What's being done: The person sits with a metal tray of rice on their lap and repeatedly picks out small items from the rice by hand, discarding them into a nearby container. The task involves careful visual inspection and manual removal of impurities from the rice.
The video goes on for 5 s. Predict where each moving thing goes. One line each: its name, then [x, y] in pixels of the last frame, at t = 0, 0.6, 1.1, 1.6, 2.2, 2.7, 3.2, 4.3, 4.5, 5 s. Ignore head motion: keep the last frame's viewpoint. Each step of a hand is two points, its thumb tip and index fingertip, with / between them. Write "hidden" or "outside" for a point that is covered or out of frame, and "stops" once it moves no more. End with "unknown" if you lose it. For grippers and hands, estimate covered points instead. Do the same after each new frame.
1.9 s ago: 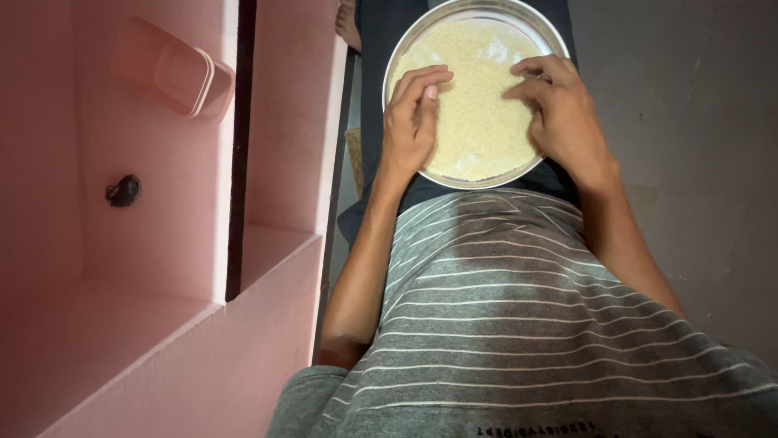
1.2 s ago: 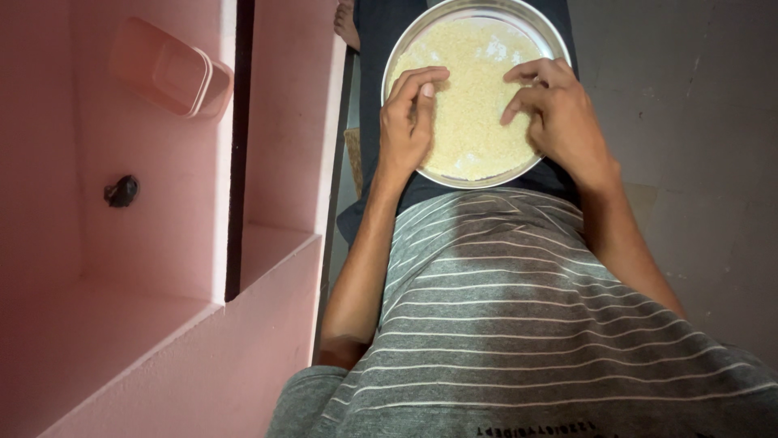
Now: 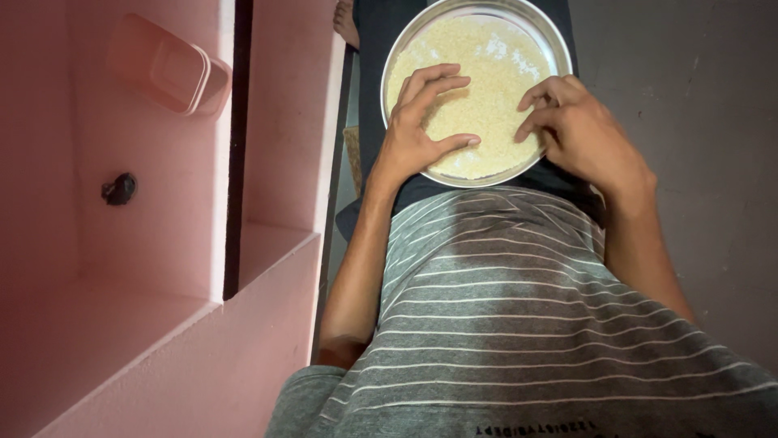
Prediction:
left hand: [477, 147]/[468, 85] [479, 145]/[470, 86] [479, 144]/[471, 86] [479, 141]/[470, 85] [478, 134]/[471, 87] [478, 135]/[471, 90] [477, 132]/[472, 97] [473, 136]/[477, 115] [472, 136]/[475, 118] [468, 132]/[472, 117]
right hand: [544, 135]/[519, 134] [519, 155]/[518, 137] [515, 149]/[518, 136] [515, 143]/[517, 135] [516, 143]/[514, 133] [500, 149]/[499, 143] [489, 139]/[487, 128] [477, 130]/[478, 123] stops

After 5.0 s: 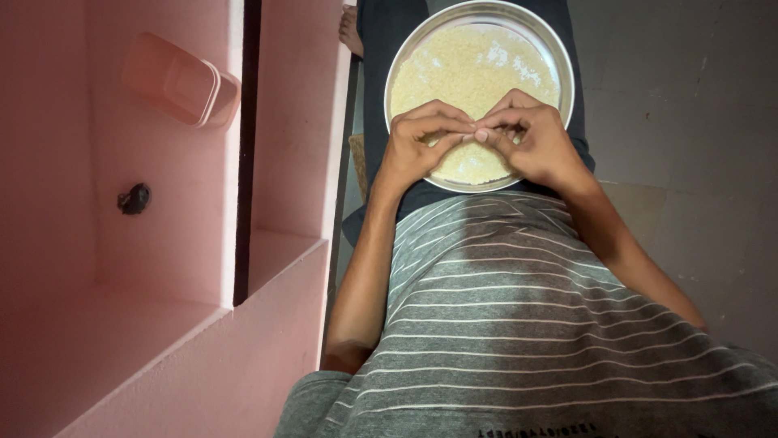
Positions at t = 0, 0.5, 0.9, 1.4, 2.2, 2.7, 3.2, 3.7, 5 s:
left hand: [468, 137]/[473, 123] [467, 126]/[464, 115] [464, 123]/[461, 117] [462, 122]/[461, 119] [460, 115]/[463, 116] [467, 126]/[466, 117] [255, 79]/[252, 80] [165, 83]/[165, 88] [395, 226]/[385, 215]
right hand: [476, 137]/[475, 129] [482, 127]/[475, 121] [502, 100]/[497, 93] [502, 92]/[495, 86] stops

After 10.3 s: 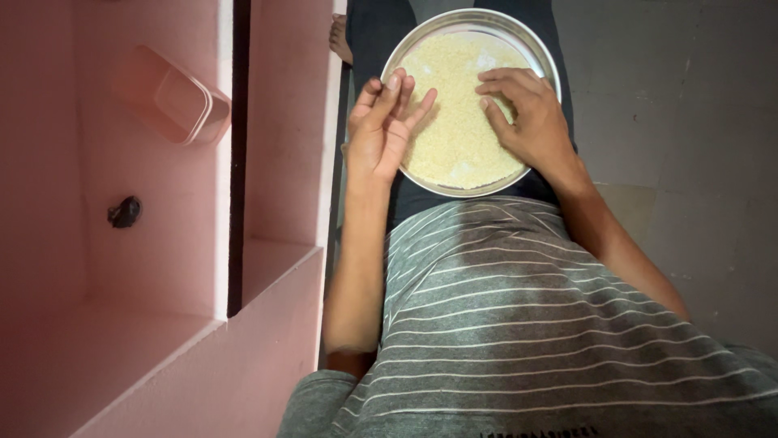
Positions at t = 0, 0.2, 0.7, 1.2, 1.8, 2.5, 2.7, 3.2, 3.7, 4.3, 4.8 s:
left hand: [393, 88]/[381, 88] [414, 91]/[401, 93] [451, 103]/[440, 103] [394, 88]/[378, 89] [162, 84]/[144, 77] [251, 65]/[246, 53] [363, 81]/[355, 67] [447, 158]/[432, 92] [444, 202]/[448, 74] [441, 187]/[439, 77] [447, 150]/[450, 104]
right hand: [483, 103]/[482, 93] [467, 122]/[479, 93] [464, 138]/[477, 93] [482, 105]/[485, 92] [484, 104]/[485, 93] [482, 107]/[483, 96] [481, 108]/[482, 97] [482, 106]/[483, 90] [478, 117]/[494, 68] [492, 182]/[482, 84] [466, 138]/[454, 107]

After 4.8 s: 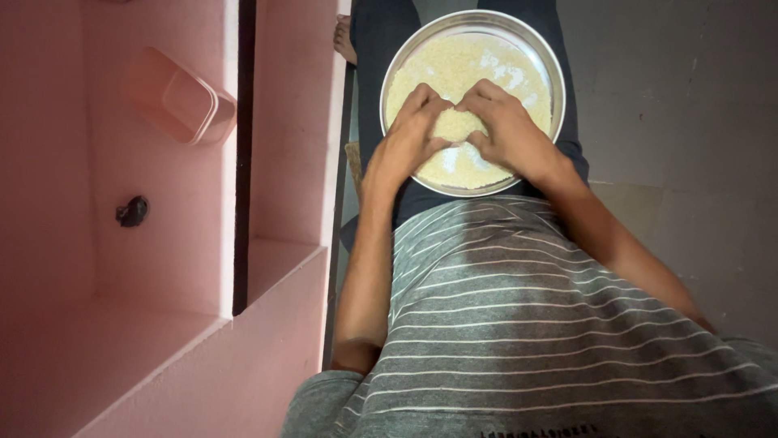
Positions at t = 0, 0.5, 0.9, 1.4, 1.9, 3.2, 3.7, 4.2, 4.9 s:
left hand: [450, 150]/[452, 103] [444, 139]/[449, 112] [447, 136]/[449, 114] [449, 132]/[447, 112] [449, 132]/[449, 112] [451, 118]/[451, 103] [450, 120]/[453, 104] [440, 112]/[451, 92] [442, 111]/[451, 94]
right hand: [469, 138]/[457, 107] [475, 126]/[460, 108] [470, 125]/[460, 110] [470, 127]/[462, 111] [475, 127]/[462, 112] [495, 96]/[493, 92] [495, 104]/[509, 96] [496, 126]/[482, 122] [488, 125]/[483, 122]

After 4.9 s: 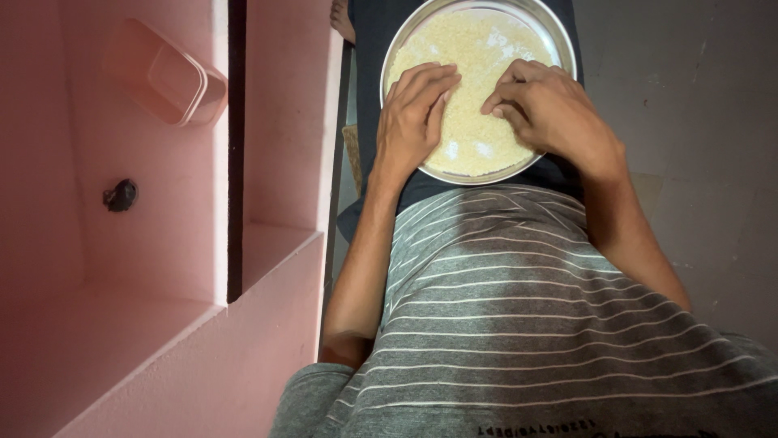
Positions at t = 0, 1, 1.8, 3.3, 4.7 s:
left hand: [446, 95]/[456, 77] [458, 101]/[460, 80] [463, 109]/[461, 86] [458, 102]/[456, 87] [455, 98]/[448, 96]
right hand: [493, 110]/[489, 107] [489, 100]/[497, 93] [486, 90]/[481, 87] [473, 108]/[460, 91] [488, 89]/[486, 70]

